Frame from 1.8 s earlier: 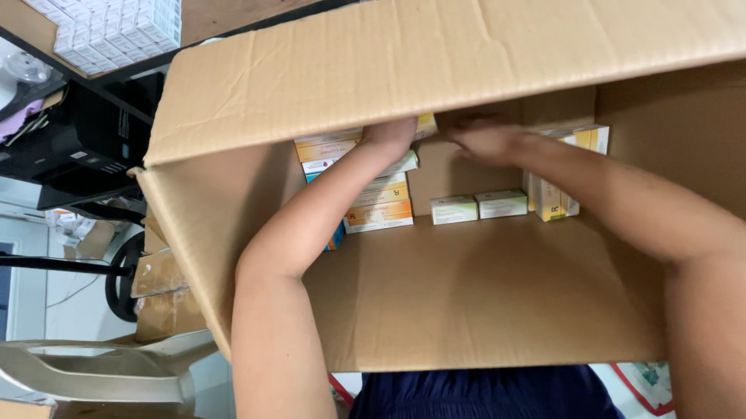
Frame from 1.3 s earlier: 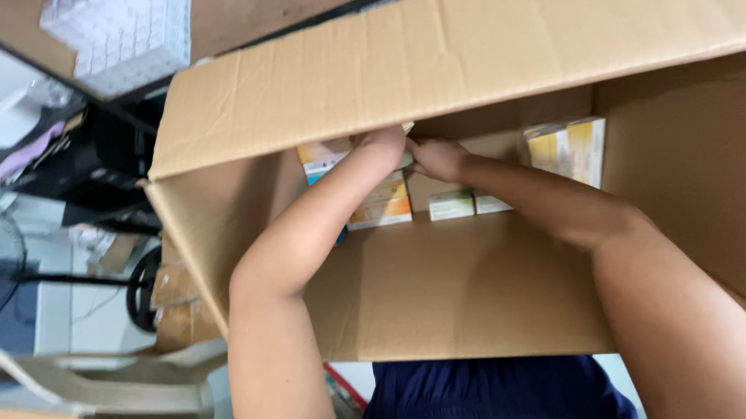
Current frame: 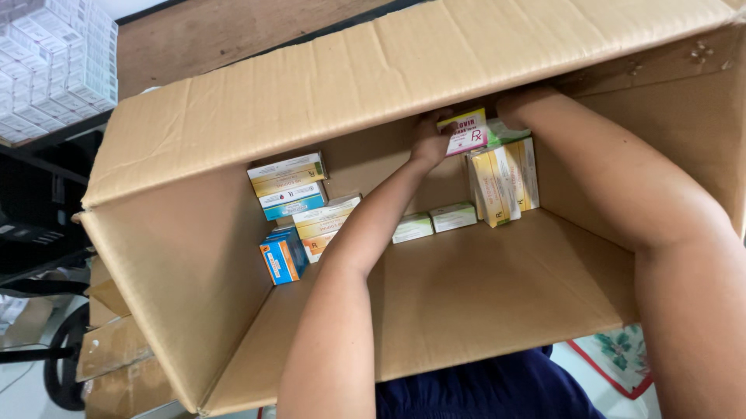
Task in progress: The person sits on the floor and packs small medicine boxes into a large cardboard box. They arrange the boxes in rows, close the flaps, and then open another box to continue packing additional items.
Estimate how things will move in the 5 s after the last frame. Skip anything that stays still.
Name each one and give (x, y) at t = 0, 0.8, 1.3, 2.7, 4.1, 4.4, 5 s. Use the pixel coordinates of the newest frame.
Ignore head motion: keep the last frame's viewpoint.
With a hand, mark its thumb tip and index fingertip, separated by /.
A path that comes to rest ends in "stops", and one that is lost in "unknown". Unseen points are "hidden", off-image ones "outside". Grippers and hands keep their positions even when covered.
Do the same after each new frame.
pink, white and yellow medicine box: (464, 132) (483, 123) (488, 130) (518, 171) stops
green and white Rx medicine box: (505, 132) hidden hidden (480, 126) stops
small pale green and white box: (453, 216) (453, 216) hidden (446, 213) (495, 100) hidden hidden
small pale green and white box: (413, 228) (413, 228) (413, 228) (413, 228) (392, 223) (392, 222) (421, 171)
bundle of yellow and white medicine boxes: (494, 186) (494, 186) (487, 179) (482, 176) stops
left hand: (453, 124)/(447, 114) (486, 126)/(477, 121) (484, 179)/(478, 144) (377, 214)/(376, 203) (391, 228)/(388, 215) (390, 228)/(388, 216) (419, 179)/(416, 170)
right hand: (499, 105)/(492, 88) (500, 119)/(482, 90) (473, 89)/(467, 75) (432, 195)/(430, 194) (481, 129)/(480, 122) (470, 113)/(458, 101) (467, 107)/(465, 75)

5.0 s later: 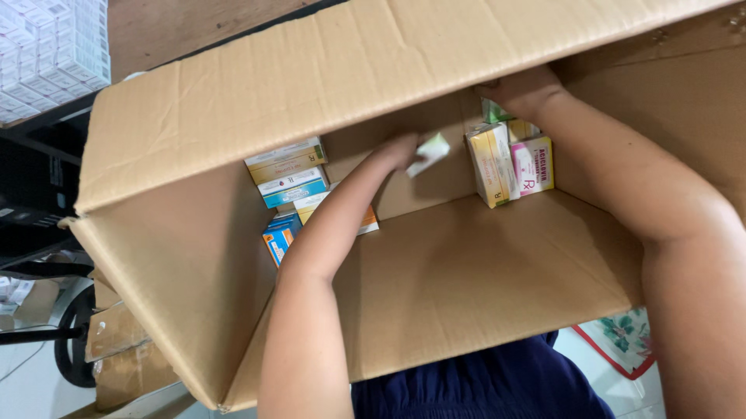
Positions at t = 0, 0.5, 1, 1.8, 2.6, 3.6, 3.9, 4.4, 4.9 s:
large open cardboard box: (402, 198) (402, 198) (402, 198) (402, 198) (402, 198) (387, 106) (415, 77) (467, 77) (461, 109)
small pale green and white box: (428, 154) (485, 77) (493, 67) (488, 51) stops
left hand: (424, 162)/(422, 153) (517, 100)/(520, 91) (513, 94)/(522, 68) (448, 135)/(451, 107) (393, 195)/(384, 175) (307, 228)/(305, 207) (348, 158)/(335, 138) (408, 134)/(398, 117) (394, 189)/(396, 180)
right hand: (477, 86)/(476, 51) (524, 86)/(520, 76) (523, 100)/(519, 90) (518, 92)/(505, 68) (495, 115)/(460, 116) (565, 199)/(541, 179) (607, 133)/(603, 119) (609, 132)/(611, 129) (571, 185)/(559, 172)

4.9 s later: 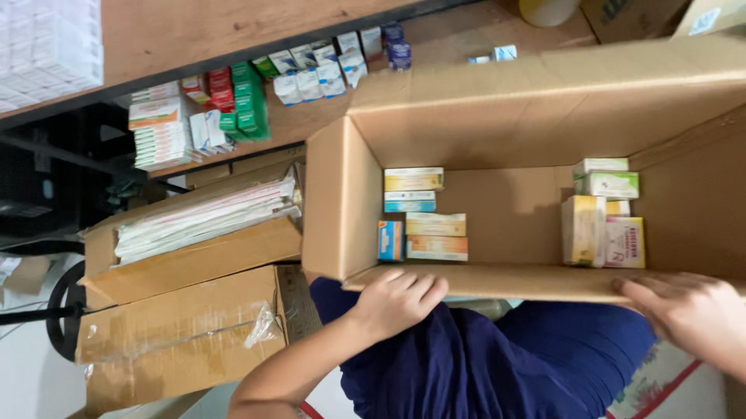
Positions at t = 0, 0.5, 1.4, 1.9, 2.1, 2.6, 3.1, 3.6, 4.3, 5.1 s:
large open cardboard box: (519, 186) (512, 194) (447, 192) stops
white box with dark blue swirl: (505, 54) (505, 54) (505, 54) (505, 54) (505, 54) (507, 63) (438, 78) (379, 137) (390, 151) (377, 165)
white and light blue medicine box: (479, 59) (479, 59) (479, 59) (479, 59) (479, 59) (479, 59) (479, 59) (462, 74) (398, 104) (375, 164)
left hand: (430, 291)/(435, 282) (416, 273)/(421, 267) (372, 233)/(378, 230) (431, 203)/(426, 185) (454, 175)/(449, 162) (442, 142)/(437, 134) (423, 130)/(403, 118) (372, 132)/(364, 135) (386, 135)/(372, 133) (313, 144)/(308, 146)
right hand: (632, 304)/(621, 284) (574, 292)/(569, 278) (467, 258)/(471, 257) (468, 201)/(470, 192) (501, 111)/(505, 104) (501, 89)/(514, 72) (446, 105)/(453, 85) (470, 85)/(477, 64) (409, 142)/(425, 112) (393, 194)/(388, 172)

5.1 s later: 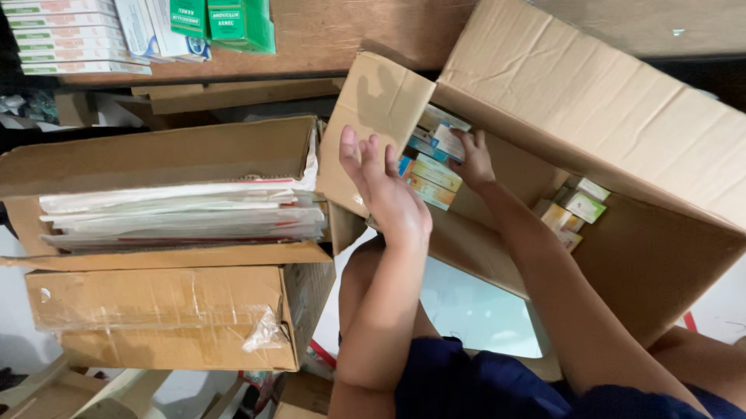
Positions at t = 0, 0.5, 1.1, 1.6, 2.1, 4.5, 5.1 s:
white and light blue medicine box: (449, 142) (459, 157) (450, 165) (428, 143) stops
pair of small white and blue boxes: outside outside outside outside outside hidden (489, 166)
left hand: (366, 147)/(351, 129) (379, 136)/(371, 119) (368, 142)/(362, 124) (381, 140)/(378, 122) (395, 140)/(398, 127) (296, 172)/(310, 145) (371, 155)/(378, 133)
right hand: (451, 162)/(454, 130) (444, 164)/(471, 146) (439, 182)/(463, 155) (446, 166)/(453, 146) outside unknown

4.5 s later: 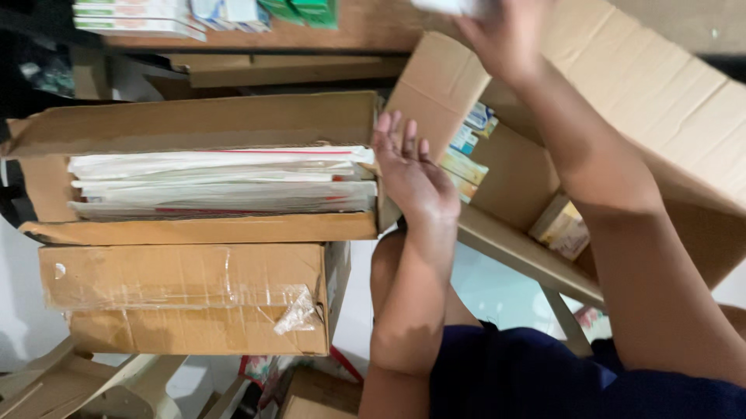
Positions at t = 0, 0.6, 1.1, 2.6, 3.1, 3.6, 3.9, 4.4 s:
pair of small white and blue boxes: hidden (519, 157) (512, 130) (521, 139) stops
pair of white boxes with blue markings: hidden hidden hidden hidden hidden hidden (565, 185) (557, 170)
left hand: (378, 137)/(387, 113) (452, 122)/(454, 104) (462, 111)/(466, 95) (465, 110)/(474, 93) (460, 109)/(470, 93) (448, 113)/(456, 97) (460, 113)/(473, 99) (501, 110)/(509, 103)

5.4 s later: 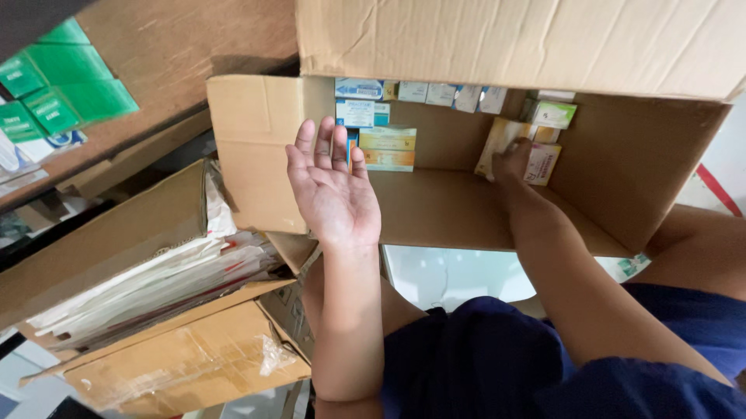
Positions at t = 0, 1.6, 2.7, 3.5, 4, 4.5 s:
bunch of flat white and blue boxes: (29, 151) (29, 151) (29, 151) hidden hidden outside
left hand: (288, 152)/(309, 127) (286, 155)/(292, 135) (147, 305)/(141, 294) (147, 297)/(139, 286) (151, 287)/(144, 276) (143, 268)/(156, 233)
right hand: (497, 154)/(519, 136) (240, 15)/(250, 11) unknown

